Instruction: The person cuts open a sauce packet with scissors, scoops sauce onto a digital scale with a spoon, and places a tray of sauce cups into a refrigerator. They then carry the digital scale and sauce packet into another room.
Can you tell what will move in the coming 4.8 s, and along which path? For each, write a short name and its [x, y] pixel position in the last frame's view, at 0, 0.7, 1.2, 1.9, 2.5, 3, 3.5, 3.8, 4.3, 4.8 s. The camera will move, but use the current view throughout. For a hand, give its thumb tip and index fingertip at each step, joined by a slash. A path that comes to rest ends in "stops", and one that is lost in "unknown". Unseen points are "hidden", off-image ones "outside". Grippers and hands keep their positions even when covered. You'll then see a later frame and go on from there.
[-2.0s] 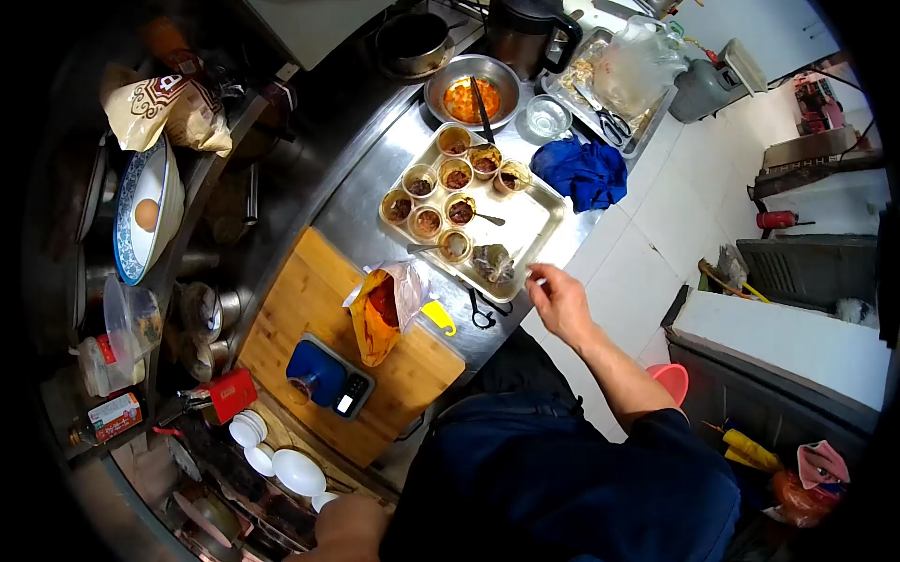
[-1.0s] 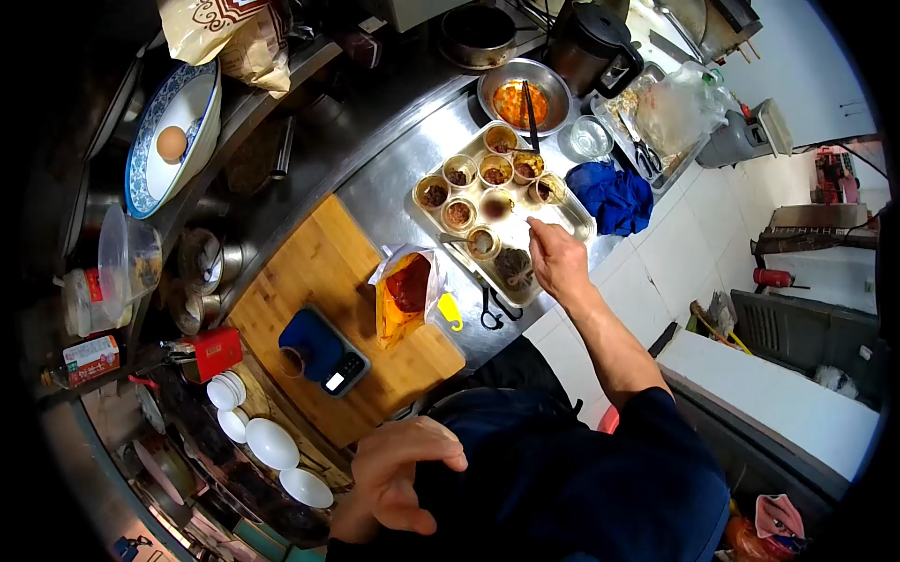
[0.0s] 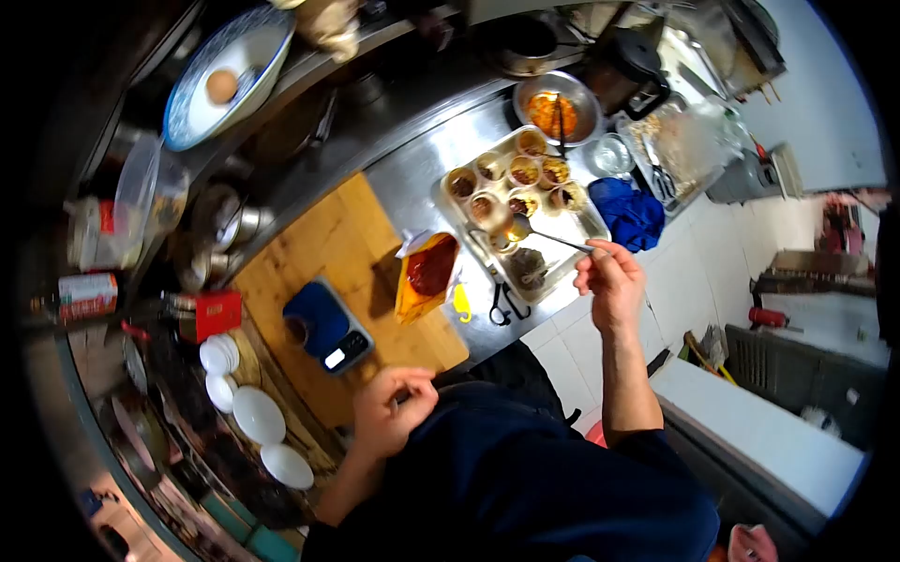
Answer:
long metal spoon: [548, 237] [444, 270] [438, 262] [432, 252] [432, 273] [459, 265] [488, 260] [490, 262] [310, 334] [296, 334]
left hand: [428, 396]/[424, 373] [398, 312]/[396, 304] [409, 308]/[400, 294] [411, 310]/[403, 295] [412, 307]/[402, 291] [409, 310]/[400, 294] [409, 349]/[399, 337] [397, 379]/[389, 369] [366, 430]/[361, 424] [353, 445]/[350, 440]
right hand: [600, 251]/[589, 243] [455, 283]/[447, 272] [433, 267]/[437, 264] [441, 275]/[443, 273] [442, 268]/[442, 265] [493, 246]/[489, 251] [531, 244]/[522, 247] [538, 250]/[526, 250] [337, 335]/[330, 331] [317, 338]/[316, 334]

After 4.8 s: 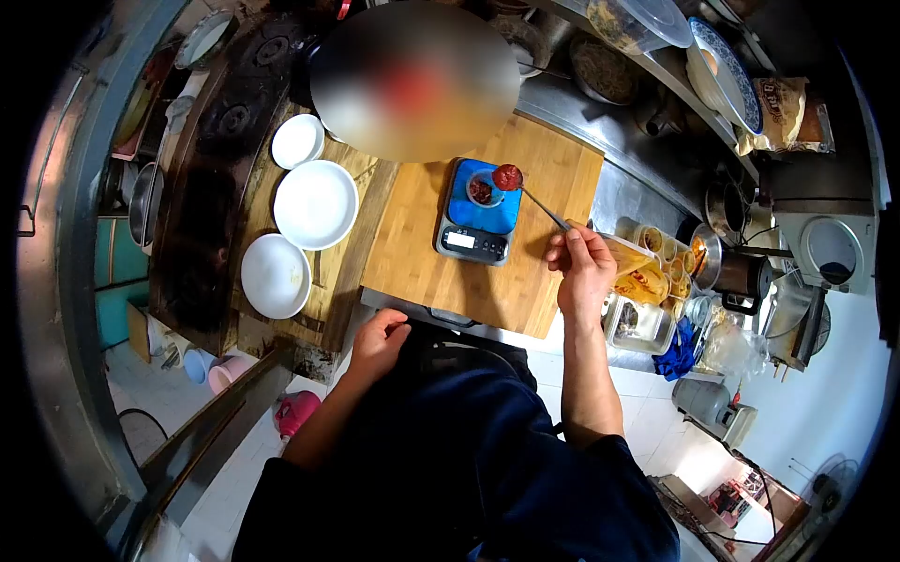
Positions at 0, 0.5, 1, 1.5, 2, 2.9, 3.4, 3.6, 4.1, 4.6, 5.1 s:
long metal spoon: [539, 204] [525, 203] [526, 202] [533, 203] [535, 200] [536, 200] [609, 243] [659, 293] [650, 311] [648, 294] [637, 293]
left hand: [407, 328]/[403, 319] [404, 325]/[401, 317] [407, 324]/[403, 316] [409, 323]/[405, 315] [412, 319]/[409, 312] [413, 322]/[409, 313] [435, 318]/[430, 309] [458, 318]/[453, 308] [485, 325]/[481, 315] [596, 275]/[592, 270] [607, 270]/[597, 268]
right hand: [574, 231]/[569, 226] [555, 230]/[551, 222] [555, 227]/[550, 221] [567, 225]/[560, 222] [570, 224]/[564, 222] [572, 226]/[566, 224] [642, 281]/[635, 273] [678, 333]/[675, 322] [659, 339]/[660, 331] [649, 315]/[655, 310] [633, 315]/[637, 310]

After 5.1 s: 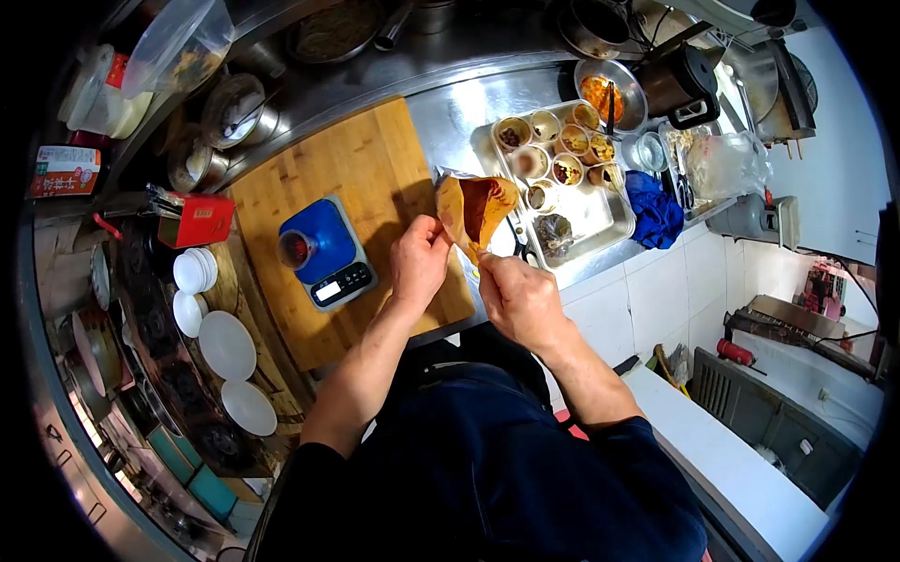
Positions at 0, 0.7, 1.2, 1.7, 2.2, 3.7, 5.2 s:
long metal spoon: [474, 244] [492, 243] [484, 247] [485, 246] [401, 264] [279, 259] [303, 246]
left hand: [450, 226]/[443, 230] [449, 224]/[443, 228] [444, 227]/[439, 230] [452, 234]/[447, 237] [366, 290]/[366, 296] [280, 266]/[279, 259] [272, 306]/[272, 300]
right hand: [488, 272]/[486, 264] [513, 284]/[517, 278] [509, 294]/[508, 284] [511, 282]/[513, 275] [457, 297]/[451, 284] [287, 261]/[287, 251] [337, 230]/[332, 231]

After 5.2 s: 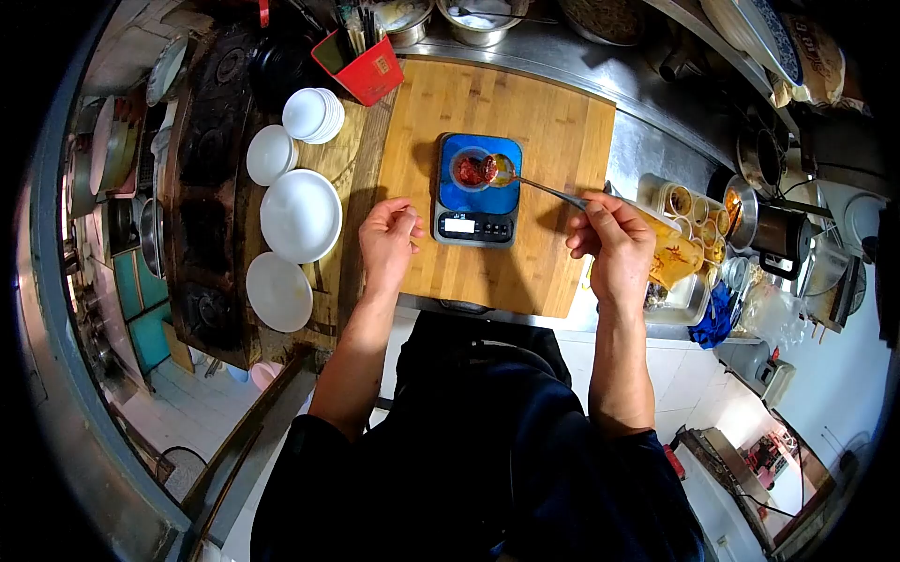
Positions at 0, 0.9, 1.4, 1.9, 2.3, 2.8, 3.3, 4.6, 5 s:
long metal spoon: [540, 187] [497, 174] [493, 176] [516, 173] [536, 176] [535, 179] [517, 182] [506, 193] [510, 189]
left hand: [411, 209]/[411, 203] [449, 184]/[447, 178] [452, 181]/[451, 176] [432, 191]/[434, 188] [408, 221]/[410, 218] [411, 221]/[414, 218] [432, 201]/[434, 198] [451, 180]/[455, 178] [451, 182]/[454, 178]
right hand: [596, 203]/[584, 197] [521, 187]/[520, 173] [514, 184]/[510, 174] [565, 177]/[554, 177] [595, 190]/[583, 185] [590, 192]/[579, 188] [557, 194]/[550, 189] [529, 214]/[525, 206] [541, 205]/[532, 203]

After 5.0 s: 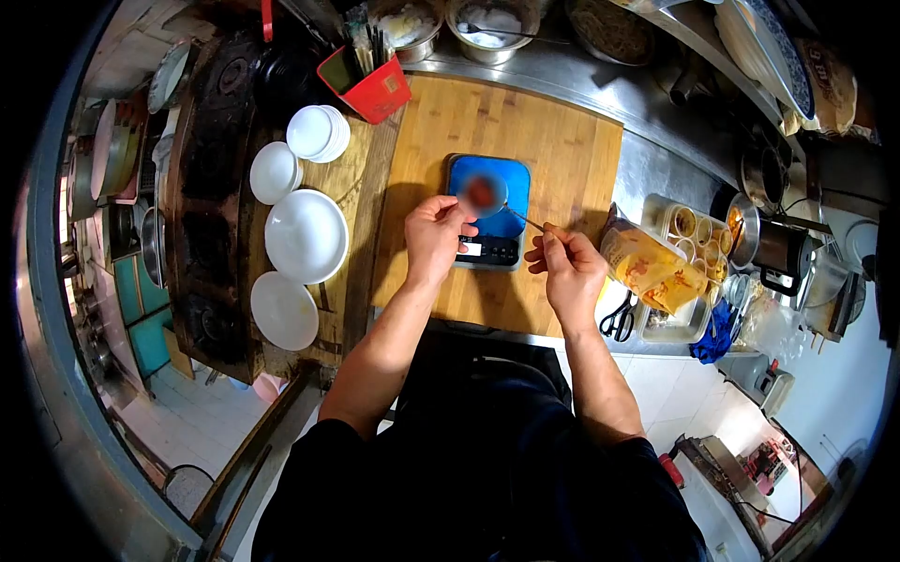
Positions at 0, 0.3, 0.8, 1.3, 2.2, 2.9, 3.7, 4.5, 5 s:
long metal spoon: [520, 218] [520, 215] [509, 218] [537, 211] [701, 342] [685, 325] [682, 309] [682, 316] [692, 337]
right hand: [551, 235]/[542, 232] [551, 234]/[542, 233] [535, 244]/[533, 238] [581, 230]/[573, 232] [713, 385]/[712, 373] [681, 349]/[688, 341] [676, 333]/[678, 330] [689, 335]/[687, 329] [707, 366]/[703, 359]

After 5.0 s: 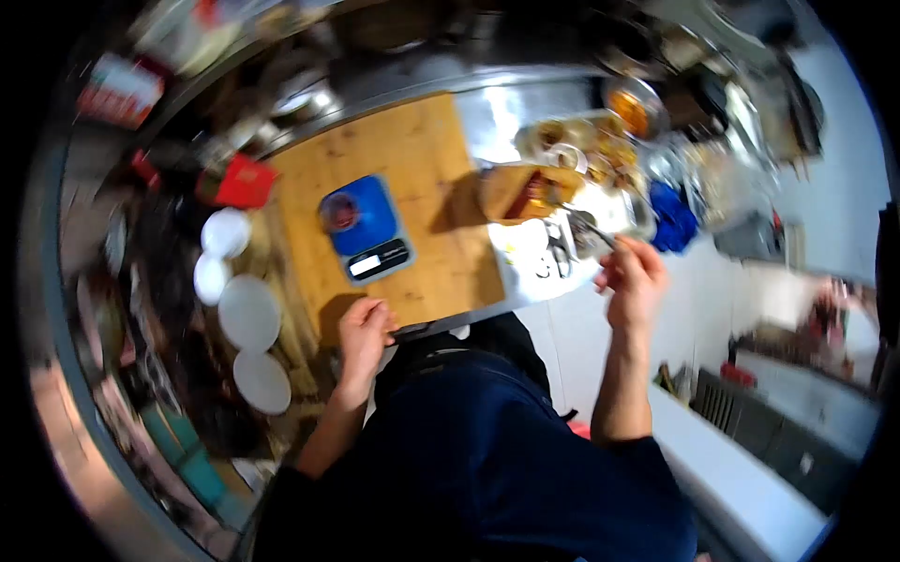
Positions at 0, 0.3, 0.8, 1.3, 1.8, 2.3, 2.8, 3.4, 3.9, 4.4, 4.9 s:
long metal spoon: [584, 225] [409, 226] [337, 217] [340, 214] [342, 216] [355, 204] [361, 202] [356, 215] [359, 215] [358, 217] [359, 207]
left hand: [384, 304]/[388, 303] [346, 282]/[350, 280] [319, 238]/[324, 239] [326, 231]/[331, 231] [329, 230]/[333, 231] [320, 249]/[323, 248] [322, 293]/[327, 293] stops
right hand: [622, 244]/[615, 239] [461, 231]/[455, 228] [356, 222]/[355, 214] [358, 217]/[356, 210] [359, 215]/[359, 213] [388, 191]/[384, 197] [399, 191]/[395, 193] [383, 225]/[382, 220] [387, 231]/[385, 223] [385, 233]/[386, 226] [396, 210]/[392, 211]

